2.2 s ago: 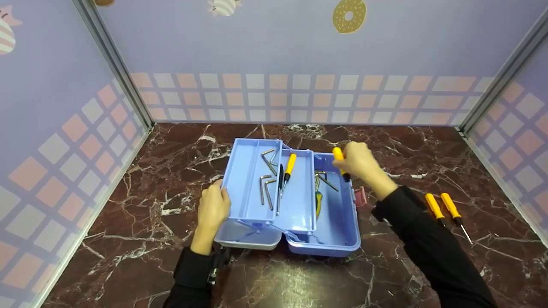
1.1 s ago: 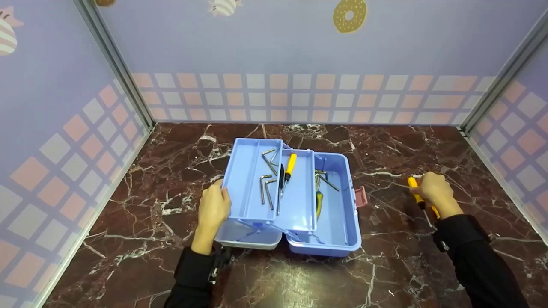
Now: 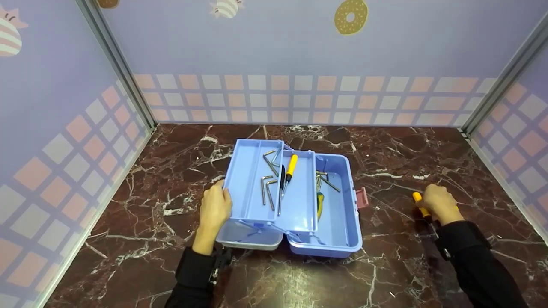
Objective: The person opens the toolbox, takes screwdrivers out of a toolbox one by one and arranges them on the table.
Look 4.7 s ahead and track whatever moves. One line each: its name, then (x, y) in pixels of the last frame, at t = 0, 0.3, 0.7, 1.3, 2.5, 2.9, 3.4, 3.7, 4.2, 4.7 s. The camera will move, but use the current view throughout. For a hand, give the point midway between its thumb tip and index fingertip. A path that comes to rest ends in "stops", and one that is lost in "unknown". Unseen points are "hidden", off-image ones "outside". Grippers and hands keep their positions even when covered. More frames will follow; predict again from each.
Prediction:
yellow-handled screwdriver: (289, 175) (289, 175) (289, 175) (289, 175) (289, 175) (289, 174) (290, 174) (296, 174) (301, 173) (336, 157)
right hand: (418, 201) (417, 200) (416, 195) (377, 171) (292, 165) (290, 162) (290, 161) (292, 164) (296, 164) (329, 150)

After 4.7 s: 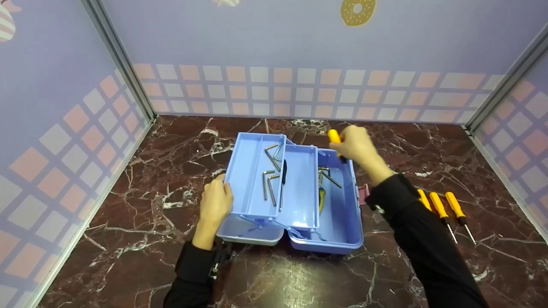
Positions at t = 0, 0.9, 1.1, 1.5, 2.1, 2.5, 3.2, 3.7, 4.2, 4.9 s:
yellow-handled screwdriver: (340, 152) (413, 191) (416, 199) (416, 208) (415, 211) stops
right hand: (332, 145) (405, 183) (409, 189) (410, 198) (409, 200) (409, 198) (368, 169) (307, 171) (288, 175) (286, 171)

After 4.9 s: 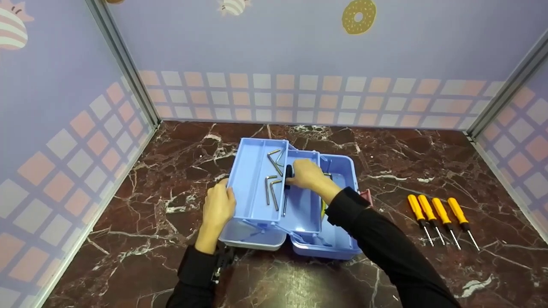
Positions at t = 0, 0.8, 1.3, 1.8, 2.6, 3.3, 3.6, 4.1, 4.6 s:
black-handled screwdriver: (287, 187) (303, 188) (309, 174) (345, 168) (396, 196) (403, 210) stops
right hand: (288, 176) (295, 178) (302, 163) (338, 155) (390, 186) (396, 199) (396, 200) (396, 191) (362, 211)

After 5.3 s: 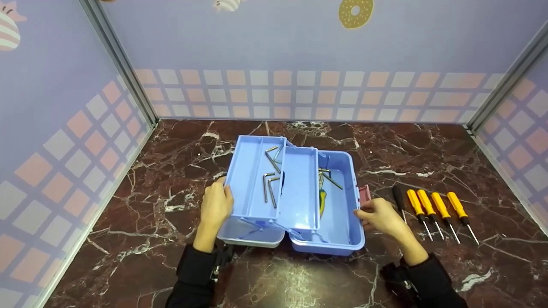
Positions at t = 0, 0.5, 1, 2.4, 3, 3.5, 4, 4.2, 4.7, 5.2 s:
yellow-handled screwdriver: hidden hidden (304, 184) (304, 184) (304, 184) (304, 184) (303, 185) (303, 184) (301, 181) (306, 168)
right hand: (351, 211) (353, 212) (354, 210) (352, 196) (319, 171) (304, 167) (301, 167) (301, 168) (297, 169) (301, 157)

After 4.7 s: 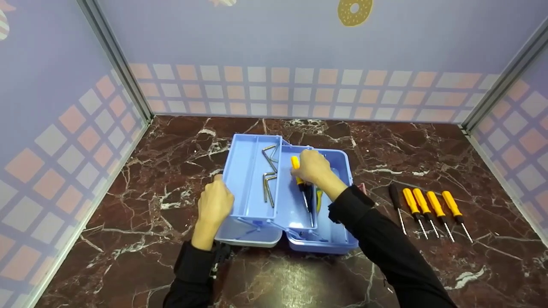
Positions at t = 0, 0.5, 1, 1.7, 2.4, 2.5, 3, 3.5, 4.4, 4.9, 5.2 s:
yellow-handled screwdriver: (299, 179) (305, 166) (348, 155) (385, 186) (383, 204) stops
right hand: (295, 167) (299, 155) (341, 144) (381, 173) (378, 192) (379, 192) (379, 193) (382, 186) (320, 171) (306, 183) (304, 186)

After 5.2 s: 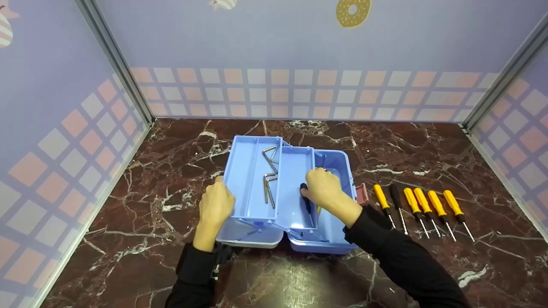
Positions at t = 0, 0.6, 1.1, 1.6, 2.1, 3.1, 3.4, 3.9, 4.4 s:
black-handled screwdriver: (308, 204) (305, 206) (302, 198) (322, 175) (366, 176) (375, 206) (375, 206) (375, 206) hidden
right hand: (305, 186) (297, 189) (295, 184) (313, 163) (359, 162) (371, 189) (372, 188) (376, 187) (357, 202)

